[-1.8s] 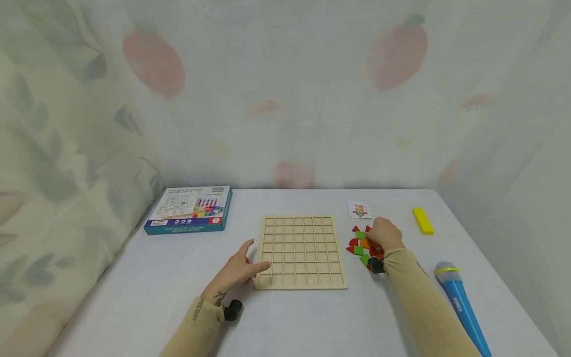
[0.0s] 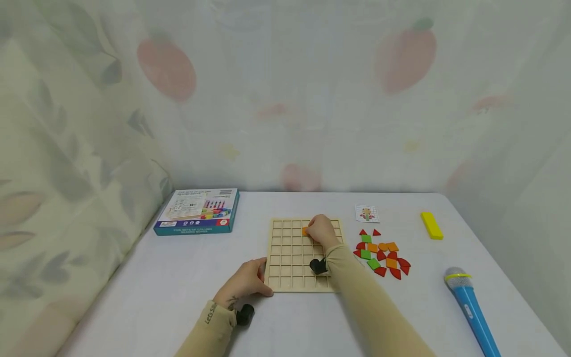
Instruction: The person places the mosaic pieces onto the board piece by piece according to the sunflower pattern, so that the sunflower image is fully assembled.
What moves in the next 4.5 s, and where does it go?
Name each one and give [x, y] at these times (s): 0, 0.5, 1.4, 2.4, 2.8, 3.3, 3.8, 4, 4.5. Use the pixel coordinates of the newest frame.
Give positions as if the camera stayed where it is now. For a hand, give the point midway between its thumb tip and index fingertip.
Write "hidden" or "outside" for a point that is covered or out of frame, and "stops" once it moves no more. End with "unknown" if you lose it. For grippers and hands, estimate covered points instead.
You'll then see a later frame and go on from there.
red triangle tile: [363, 232] [363, 232] hidden [296, 230] stops
red triangle tile: [376, 233] [376, 233] [376, 233] [376, 233] [376, 233] [376, 233] [376, 233] [376, 233] [357, 229]
right hand: [301, 230] [310, 226] [356, 224] [290, 231] [289, 231] [289, 230] [295, 222] [319, 215] [371, 234]

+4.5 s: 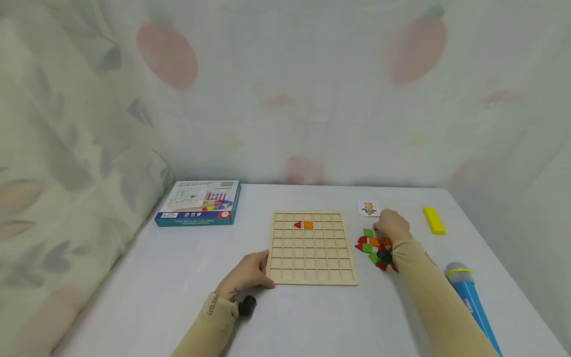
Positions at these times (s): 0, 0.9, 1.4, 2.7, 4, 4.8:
red triangle tile: [359, 224] [328, 218] [317, 225] stops
orange square tile with smile: [385, 241] [385, 241] [385, 241] hidden [358, 226] [309, 231]
right hand: [373, 229] [323, 219] [313, 222] [327, 214] [350, 229] [303, 232]

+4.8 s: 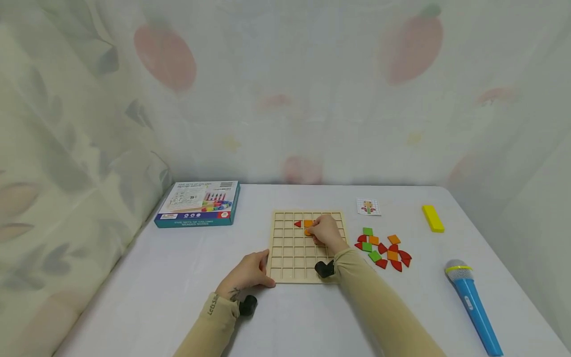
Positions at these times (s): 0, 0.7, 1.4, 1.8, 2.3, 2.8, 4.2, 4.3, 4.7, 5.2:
orange square tile: [393, 239] [393, 239] [380, 228] [373, 222] [303, 225] [298, 232] stops
orange square tile: [373, 240] [373, 240] [373, 240] [373, 240] [373, 240] [373, 240] [373, 240] [373, 240] [373, 241] [341, 227]
right hand: [303, 231] [324, 221] [390, 244] [369, 225] [299, 223] [293, 231] [369, 235] [371, 240] [369, 246] [338, 227]

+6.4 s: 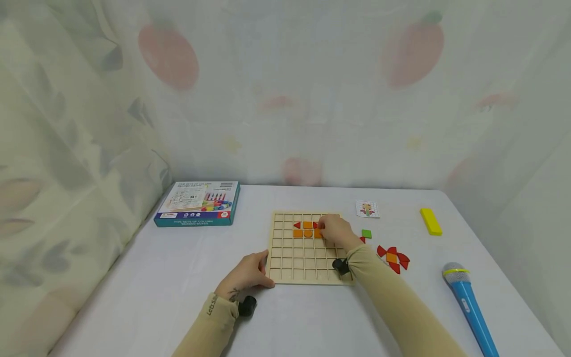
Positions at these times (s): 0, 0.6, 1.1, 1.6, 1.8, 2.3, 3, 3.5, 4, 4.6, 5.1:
orange square tile: [392, 258] [392, 258] [392, 258] [391, 258] [391, 257] [365, 237] [308, 242] stops
right hand: [313, 232] [316, 232] [372, 243] [385, 261] [385, 260] [361, 242] [302, 240] [301, 242] [329, 232] [398, 263] [399, 266]

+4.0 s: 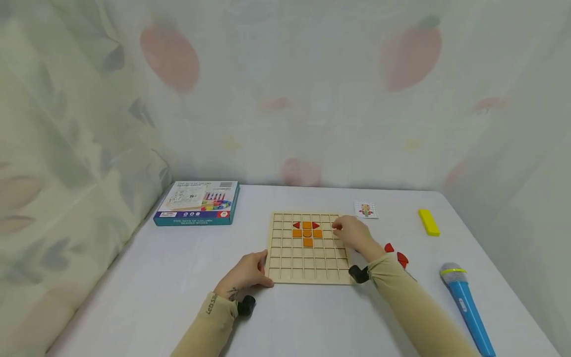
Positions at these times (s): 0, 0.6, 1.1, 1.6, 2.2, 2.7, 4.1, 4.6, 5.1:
red triangle tile: [404, 266] hidden hidden hidden [323, 237] [318, 241] stops
red triangle tile: [356, 246] [356, 246] [356, 246] [356, 246] hidden hidden hidden [353, 245] [313, 229]
right hand: [328, 232] [396, 262] [397, 265] [380, 250] [317, 240] [311, 243] [347, 247] [345, 246] [307, 232]

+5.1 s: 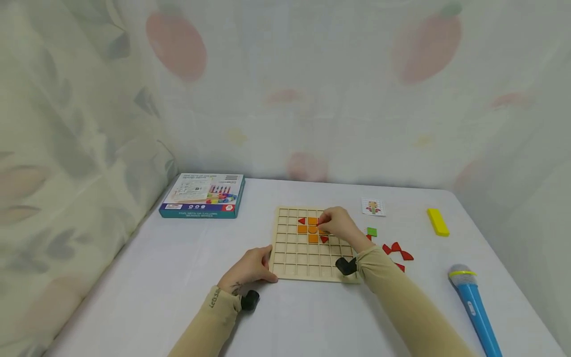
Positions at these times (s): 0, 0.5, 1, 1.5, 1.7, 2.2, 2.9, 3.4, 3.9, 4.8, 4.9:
red triangle tile: [319, 226] [303, 237] stops
green square tile: [372, 232] [372, 232] [372, 232] [372, 232] [372, 232] [372, 232] [373, 231] [334, 237] [315, 248] stops
right hand: [313, 228] [296, 238] [294, 240] [294, 240] [297, 234] [358, 219] [369, 235] [330, 236] [310, 247] [336, 233] [349, 234]

